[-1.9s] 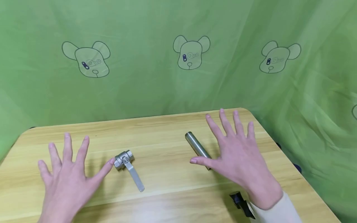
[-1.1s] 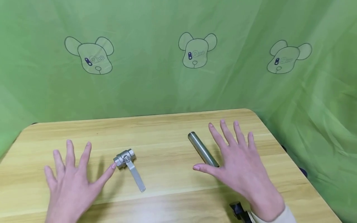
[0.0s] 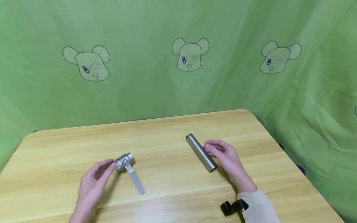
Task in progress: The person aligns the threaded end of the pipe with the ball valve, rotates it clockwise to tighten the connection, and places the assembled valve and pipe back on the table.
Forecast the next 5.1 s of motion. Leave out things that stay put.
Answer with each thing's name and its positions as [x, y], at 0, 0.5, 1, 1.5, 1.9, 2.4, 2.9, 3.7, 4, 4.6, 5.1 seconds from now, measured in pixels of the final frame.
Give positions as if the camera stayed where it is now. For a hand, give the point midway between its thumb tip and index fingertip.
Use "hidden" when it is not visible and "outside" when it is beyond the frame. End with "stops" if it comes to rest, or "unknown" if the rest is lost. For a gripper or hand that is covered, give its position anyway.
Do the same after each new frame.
metal ball valve with lever handle: [126, 164] [126, 164] [126, 164] [128, 164] [129, 165] [131, 164] [131, 164] [131, 167] [137, 168] [144, 171] [145, 171]
threaded steel pipe: [201, 152] [201, 152] [199, 153] [195, 152] [191, 153] [189, 157] [190, 157] [188, 156] [185, 157] [178, 163] [179, 162]
left hand: [124, 160] [133, 160] [136, 162] [136, 162] [137, 163] [139, 161] [139, 161] [141, 165] [147, 166] [154, 170] [155, 170]
right hand: [214, 143] [212, 147] [208, 155] [207, 154] [207, 153] [205, 158] [206, 159] [206, 155] [205, 155] [201, 156] [201, 153]

